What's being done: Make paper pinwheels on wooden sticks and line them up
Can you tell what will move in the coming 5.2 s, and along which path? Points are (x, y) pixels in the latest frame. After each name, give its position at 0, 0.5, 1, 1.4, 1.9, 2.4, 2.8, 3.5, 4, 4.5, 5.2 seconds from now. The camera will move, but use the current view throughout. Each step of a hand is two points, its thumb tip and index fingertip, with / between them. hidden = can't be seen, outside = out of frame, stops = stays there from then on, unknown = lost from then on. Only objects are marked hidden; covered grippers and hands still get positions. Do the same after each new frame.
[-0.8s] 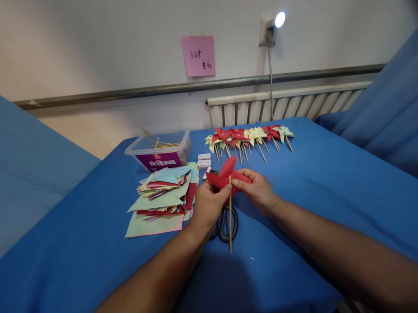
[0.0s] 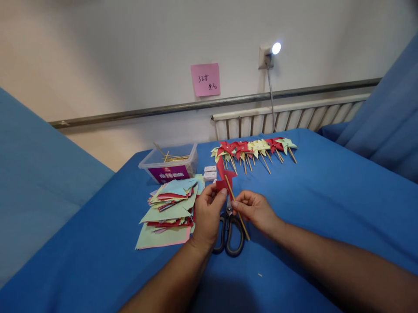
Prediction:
red paper pinwheel on a wooden stick: (225, 180) (226, 181) (224, 187) (225, 189) (226, 191) (236, 198) (239, 201) (240, 203) (236, 200) (233, 196) (231, 196)
left hand: (226, 189)/(226, 187) (218, 184)/(213, 178) (224, 186)/(222, 183) (227, 187)/(225, 185) (227, 187)/(227, 186) (238, 194)/(239, 190) (241, 196)/(242, 193) (243, 199)/(242, 194) (242, 198)/(239, 195) (237, 194)/(235, 190) (234, 193)/(232, 189)
right hand: (230, 202)/(236, 207) (232, 202)/(235, 208) (228, 211)/(231, 217) (228, 213)/(231, 219) (240, 190)/(237, 196) (246, 185)/(241, 190) (243, 188)/(241, 193) (245, 184)/(243, 191) (241, 195)/(232, 192) (240, 196)/(238, 182) (238, 197)/(240, 179)

